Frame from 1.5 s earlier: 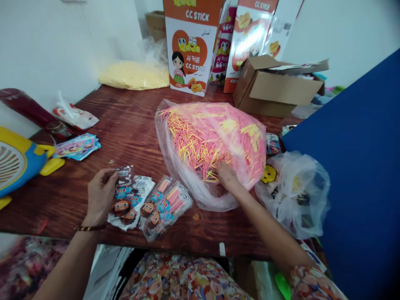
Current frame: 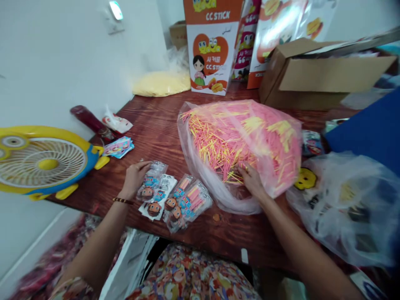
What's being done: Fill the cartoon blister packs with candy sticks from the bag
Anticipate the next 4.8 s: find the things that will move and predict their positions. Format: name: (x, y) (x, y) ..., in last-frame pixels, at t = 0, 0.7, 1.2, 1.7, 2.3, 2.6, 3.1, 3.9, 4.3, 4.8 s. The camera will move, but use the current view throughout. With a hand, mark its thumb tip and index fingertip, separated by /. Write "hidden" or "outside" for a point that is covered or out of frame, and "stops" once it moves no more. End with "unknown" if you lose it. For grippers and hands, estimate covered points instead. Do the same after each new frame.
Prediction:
clear cartoon candy pack: (152, 182) (191, 189) (200, 191) (206, 192) (215, 181) (213, 177) (203, 172) (199, 169) (200, 169) (197, 173)
bunch of pink and yellow candy sticks: (245, 169) (229, 162) (233, 163) (240, 163) (223, 167) (221, 163) (209, 161) (203, 158) (204, 160) (201, 163)
left hand: (149, 166)/(151, 165) (202, 171)/(198, 175) (214, 174)/(210, 181) (219, 172)/(218, 178) (222, 167)/(222, 167) (220, 163)/(220, 163) (208, 156)/(211, 155) (198, 154)/(201, 151) (207, 167)/(200, 172) (204, 170)/(202, 173)
right hand: (236, 167)/(236, 167) (220, 162)/(218, 163) (225, 161)/(225, 165) (235, 152)/(229, 153) (228, 154)/(217, 151) (227, 151)/(217, 150) (218, 139)/(208, 142) (208, 156)/(215, 164) (209, 159)/(214, 162) (205, 161)/(209, 167)

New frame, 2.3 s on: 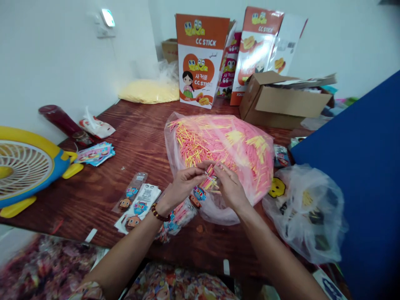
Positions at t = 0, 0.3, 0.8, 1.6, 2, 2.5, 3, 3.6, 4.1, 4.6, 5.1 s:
clear cartoon candy pack: (201, 192) (199, 187) (189, 182) (186, 180) (187, 179) (183, 183) (167, 211) (164, 209) stops
bunch of pink and yellow candy sticks: (209, 178) (207, 174) (195, 172) (190, 169) (191, 170) (187, 173) (174, 203) (172, 199) stops
left hand: (207, 177)/(208, 177) (206, 174)/(206, 174) (195, 167)/(198, 166) (185, 165)/(189, 161) (194, 177)/(186, 182) (191, 181)/(188, 183) (164, 206)/(166, 201) (144, 191)/(136, 188) (142, 189)/(138, 183) unknown
right hand: (213, 166)/(203, 162) (212, 162)/(203, 161) (205, 152)/(195, 154) (195, 167)/(201, 175) (195, 169)/(200, 173) (192, 172)/(195, 177) (182, 192)/(186, 198) (200, 184)/(198, 186) (239, 180)/(237, 181) (238, 173)/(236, 171) (236, 176)/(235, 176)

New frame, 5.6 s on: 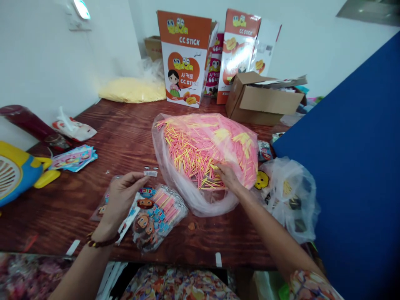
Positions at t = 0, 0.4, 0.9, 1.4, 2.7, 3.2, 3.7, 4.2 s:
clear cartoon candy pack: (148, 190) (154, 192) (161, 194) (167, 198) (185, 197) (188, 191) (191, 180) (187, 183)
bunch of pink and yellow candy sticks: hidden (220, 166) (218, 174) (219, 174) (215, 163) (197, 174) (195, 174) (191, 174)
left hand: (148, 179)/(147, 178) (155, 181)/(153, 181) (163, 182)/(161, 181) (174, 183)/(172, 184) (192, 184)/(193, 190) (192, 180)/(194, 181) (190, 173)/(193, 171) (191, 180)/(191, 177)
right hand: (215, 170)/(217, 175) (215, 167)/(219, 171) (212, 173)/(212, 173) (213, 175)/(213, 173) (215, 157)/(212, 156) (199, 168)/(194, 156) (199, 173)/(200, 174) (197, 167)/(202, 171)

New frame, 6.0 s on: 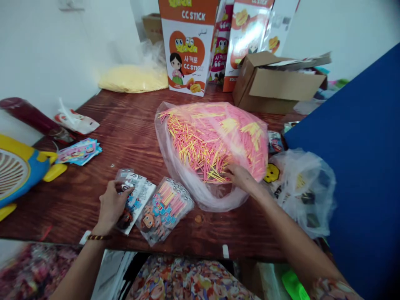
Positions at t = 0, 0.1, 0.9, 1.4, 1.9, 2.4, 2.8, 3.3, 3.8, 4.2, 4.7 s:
clear cartoon candy pack: hidden hidden (121, 195) (118, 194) (118, 183) (149, 183) (158, 184) (162, 184) (165, 184) (172, 187) (187, 193)
bunch of pink and yellow candy sticks: hidden hidden hidden hidden hidden (228, 162) (221, 171) (223, 168) (226, 168) (222, 170) (218, 166)
left hand: (131, 186)/(123, 182) (128, 185)/(122, 181) (123, 184)/(122, 185) (117, 182)/(118, 180) (114, 176)/(113, 172) (148, 174)/(147, 169) (158, 175)/(156, 172) (161, 175)/(160, 172) (164, 174)/(163, 172) (180, 172)/(176, 174) (200, 178)/(196, 181)
right hand: (225, 171)/(224, 173) (222, 172)/(222, 174) (231, 167)/(229, 167) (230, 169)/(227, 168) (229, 171)/(226, 173) (222, 165)/(224, 167) (217, 171)/(217, 167) (217, 169)/(219, 171) (220, 168)/(219, 170) (218, 170)/(215, 170) (213, 168)/(212, 170)

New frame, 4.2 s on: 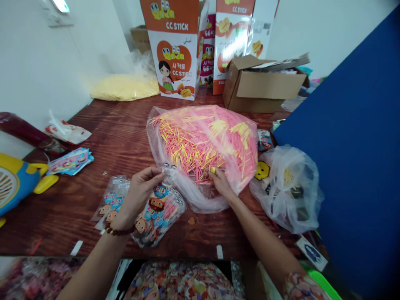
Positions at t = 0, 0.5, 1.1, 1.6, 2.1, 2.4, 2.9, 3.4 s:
clear cartoon candy pack: (161, 190) (176, 195) (176, 196) (182, 194) (186, 189) (188, 188) (190, 178) (184, 172)
bunch of pink and yellow candy sticks: (213, 171) (206, 167) (196, 171) (216, 158) (205, 163) (197, 169) (192, 173) (181, 172)
left hand: (167, 175)/(165, 176) (188, 179)/(185, 183) (186, 181)/(182, 188) (187, 181)/(186, 188) (188, 177)/(188, 184) (189, 176)/(190, 181) (190, 169)/(191, 169) (171, 168)/(176, 167)
right hand: (209, 171)/(207, 171) (201, 169)/(200, 170) (193, 175)/(195, 179) (211, 154)/(208, 151) (202, 159)/(198, 158) (193, 164)/(187, 160) (196, 168)/(191, 157) (183, 169)/(187, 174)

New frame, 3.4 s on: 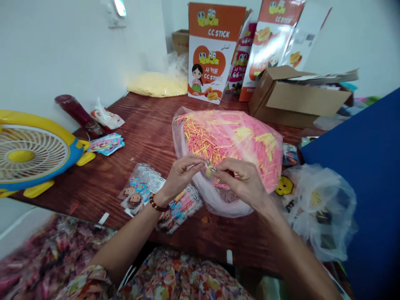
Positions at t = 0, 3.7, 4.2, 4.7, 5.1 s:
clear cartoon candy pack: (209, 171) (178, 203) (178, 203) (178, 203) hidden
clear cartoon candy pack: hidden (129, 175) (146, 172) (175, 184) (183, 183)
bunch of pink and yellow candy sticks: (210, 170) (184, 192) (184, 192) (184, 192) hidden
bunch of pink and yellow candy sticks: hidden hidden hidden (243, 167) (237, 175)
left hand: (203, 164)/(207, 165) (126, 166)/(122, 163) (142, 162)/(137, 159) (176, 168)/(172, 166) (185, 169)/(182, 168)
right hand: (215, 168)/(217, 173) (244, 180)/(240, 181) (242, 172)/(239, 174) (237, 168)/(234, 168) (233, 174)/(232, 173)

